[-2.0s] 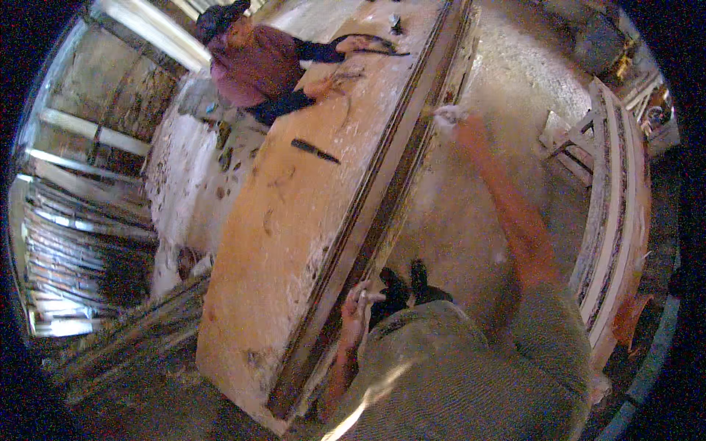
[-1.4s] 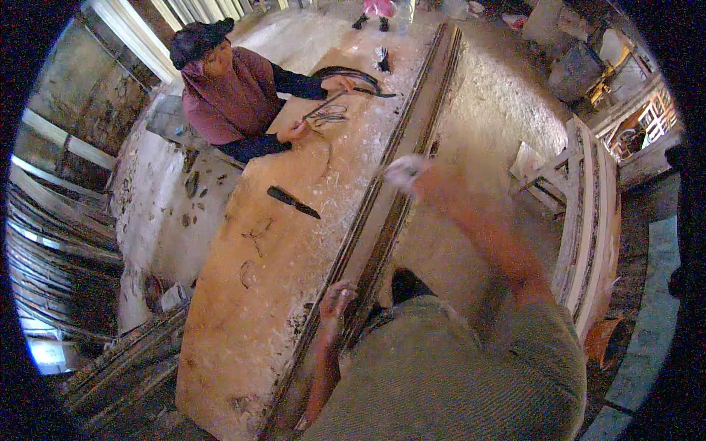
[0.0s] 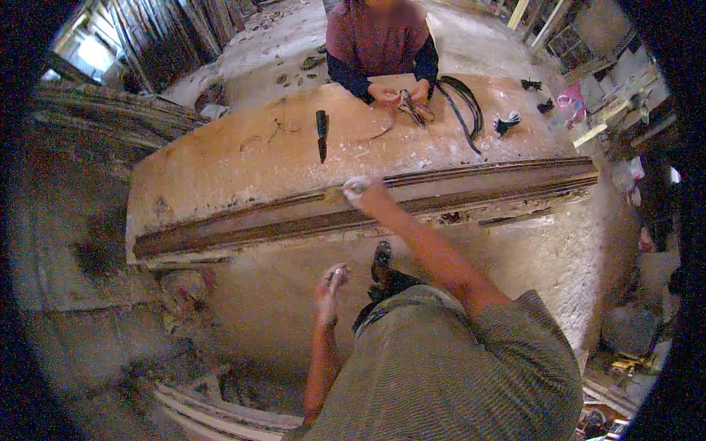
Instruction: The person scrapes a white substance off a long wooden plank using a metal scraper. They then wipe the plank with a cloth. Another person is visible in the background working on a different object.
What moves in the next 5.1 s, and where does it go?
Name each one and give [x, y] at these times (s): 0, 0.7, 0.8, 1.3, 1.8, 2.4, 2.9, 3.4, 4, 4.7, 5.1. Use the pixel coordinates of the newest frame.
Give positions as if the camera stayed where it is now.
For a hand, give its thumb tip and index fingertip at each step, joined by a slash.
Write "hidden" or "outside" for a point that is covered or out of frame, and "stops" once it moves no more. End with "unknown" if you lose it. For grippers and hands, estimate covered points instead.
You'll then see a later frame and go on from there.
wooden-handled paintbrush: [342, 193] [355, 191] [395, 183] [485, 165] [547, 153] [579, 151] [597, 154] [586, 160] [275, 207] [404, 208] [450, 175]
left hand: [338, 272]/[342, 265] [394, 241]/[397, 236] [397, 237]/[399, 232] [396, 230]/[395, 226] [389, 234]/[388, 228] [393, 237]/[388, 235] [437, 238]/[437, 235] [440, 288]/[435, 285] [321, 324]/[328, 318] [320, 291]/[323, 284] [320, 275]/[324, 268]
right hand: [349, 194]/[351, 188] [357, 191]/[359, 186] [399, 184]/[401, 179] [494, 172]/[492, 166] [549, 153]/[550, 152] [577, 154]/[578, 152] [597, 155]/[597, 155] [588, 162]/[590, 157] [286, 210]/[289, 202] [424, 201]/[426, 196] [457, 188]/[456, 183]

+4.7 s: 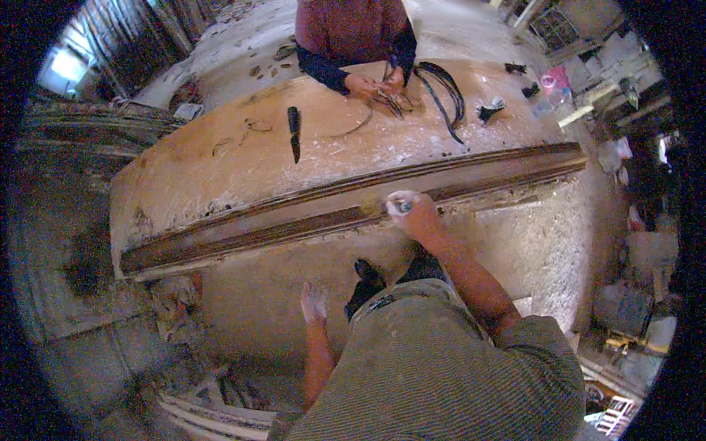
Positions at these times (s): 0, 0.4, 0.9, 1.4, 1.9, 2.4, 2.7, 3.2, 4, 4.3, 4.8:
wooden-handled paintbrush: [383, 207] [431, 171] [419, 209] [424, 207] [493, 188] [580, 157] [588, 169] [584, 154] [390, 193] [280, 297] [200, 341]
left hand: [306, 290]/[309, 282] [305, 275]/[308, 267] [303, 287]/[308, 279] [394, 230]/[396, 225] [435, 211]/[436, 212] [425, 211]/[422, 210] [417, 216]/[413, 213] [421, 230]/[417, 225] [395, 333]/[399, 325] [385, 366]/[381, 356] [319, 401]/[315, 395]
right hand: [403, 199]/[405, 193] [438, 185]/[437, 179] [432, 215]/[433, 204] [441, 210]/[441, 205] [509, 189]/[509, 184] [580, 164]/[578, 161] [588, 168]/[587, 170] [583, 159]/[584, 156] [421, 187]/[414, 182] [298, 292]/[293, 283] [208, 342]/[212, 332]

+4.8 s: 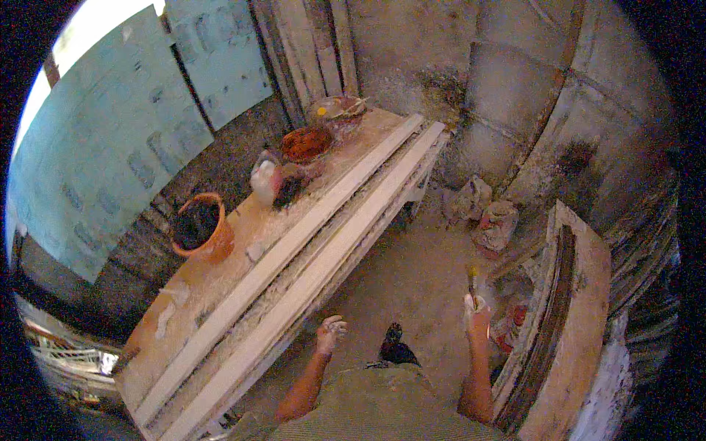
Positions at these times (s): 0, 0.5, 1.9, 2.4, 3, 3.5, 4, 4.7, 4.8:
wooden-handled paintbrush: [473, 288] [467, 211] [298, 163] [306, 157] [299, 168] [303, 166] [299, 144] [306, 150] [320, 148]
left hand: [334, 322]/[339, 318] [349, 244]/[352, 242] [308, 236]/[295, 234] [310, 240]/[296, 239] [309, 240]/[297, 239] [307, 240]/[298, 243] [308, 241]/[298, 240] [289, 234]/[284, 232] [287, 230]/[283, 228]
right hand: [470, 299]/[471, 302] [465, 222]/[470, 220] [303, 161]/[304, 160] [307, 162]/[310, 162] [303, 171]/[300, 171] [302, 168]/[302, 170] [306, 149]/[304, 146] [316, 158]/[314, 154] [333, 162]/[333, 156]

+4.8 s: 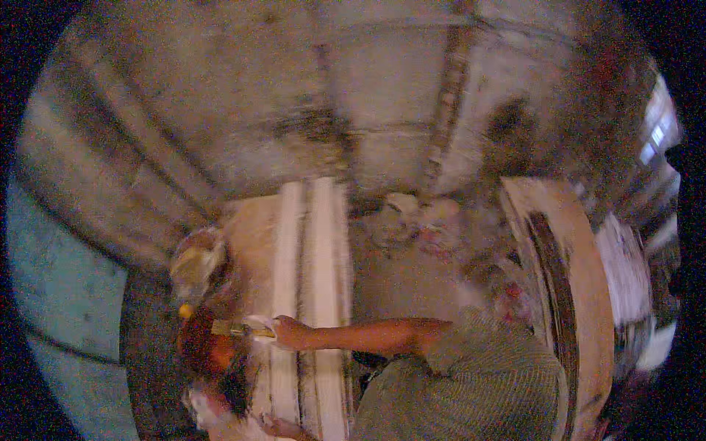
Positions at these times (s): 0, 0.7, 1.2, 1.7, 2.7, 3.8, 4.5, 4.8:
wooden-handled paintbrush: [236, 330] [572, 267] [593, 316] [605, 396] hidden hidden hidden hidden
left hand: [273, 412]/[265, 409] [477, 321]/[479, 320] [470, 369]/[472, 362] [444, 428]/[447, 422] outside outside outside outside
right hand: [264, 339]/[257, 328] [565, 280]/[565, 281] [583, 331]/[582, 329] [592, 406]/[585, 409] unknown

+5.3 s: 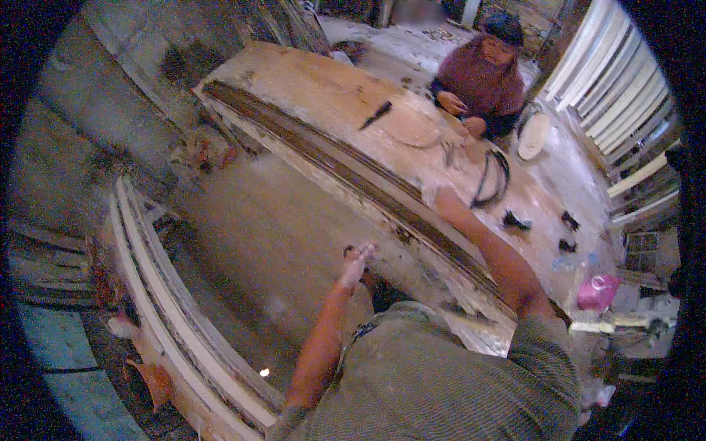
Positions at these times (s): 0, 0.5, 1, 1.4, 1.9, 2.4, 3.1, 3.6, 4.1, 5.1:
wooden-handled paintbrush: [422, 185] [334, 99] [273, 62] [230, 65] [221, 64] [208, 83] [231, 105] [194, 87] [239, 114] [277, 138]
left hand: [371, 248]/[374, 243] [262, 212]/[265, 212] [216, 159]/[221, 158] [192, 141]/[198, 140] [188, 140]/[192, 139] [198, 131]/[202, 133] [195, 124]/[199, 127] [187, 127]/[190, 130] [192, 125]/[194, 128] [213, 120]/[217, 125]
right hand: [426, 193]/[436, 185] [336, 116]/[341, 112] [258, 72]/[263, 71] [227, 67]/[231, 67] [223, 72]/[227, 72] [203, 87]/[207, 85] [225, 111]/[232, 103] [190, 93]/[193, 88] [237, 114]/[242, 111] [277, 136]/[281, 137]

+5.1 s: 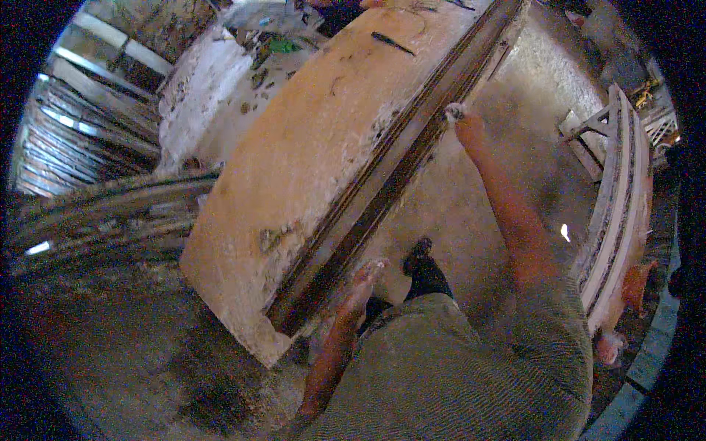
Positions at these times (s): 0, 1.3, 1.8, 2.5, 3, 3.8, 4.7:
wooden-handled paintbrush: [449, 116] [479, 68] [512, 5] [516, 6] outside stops
left hand: [380, 268]/[385, 264] [487, 46]/[484, 44] [519, 26]/[517, 28] outside [523, 6]/[520, 8] [520, 30]/[513, 34] [521, 28]/[516, 31]
right hand: [449, 115]/[446, 112] [485, 70]/[483, 68] [511, 5]/[512, 6] [518, 5]/[516, 6] outside stops

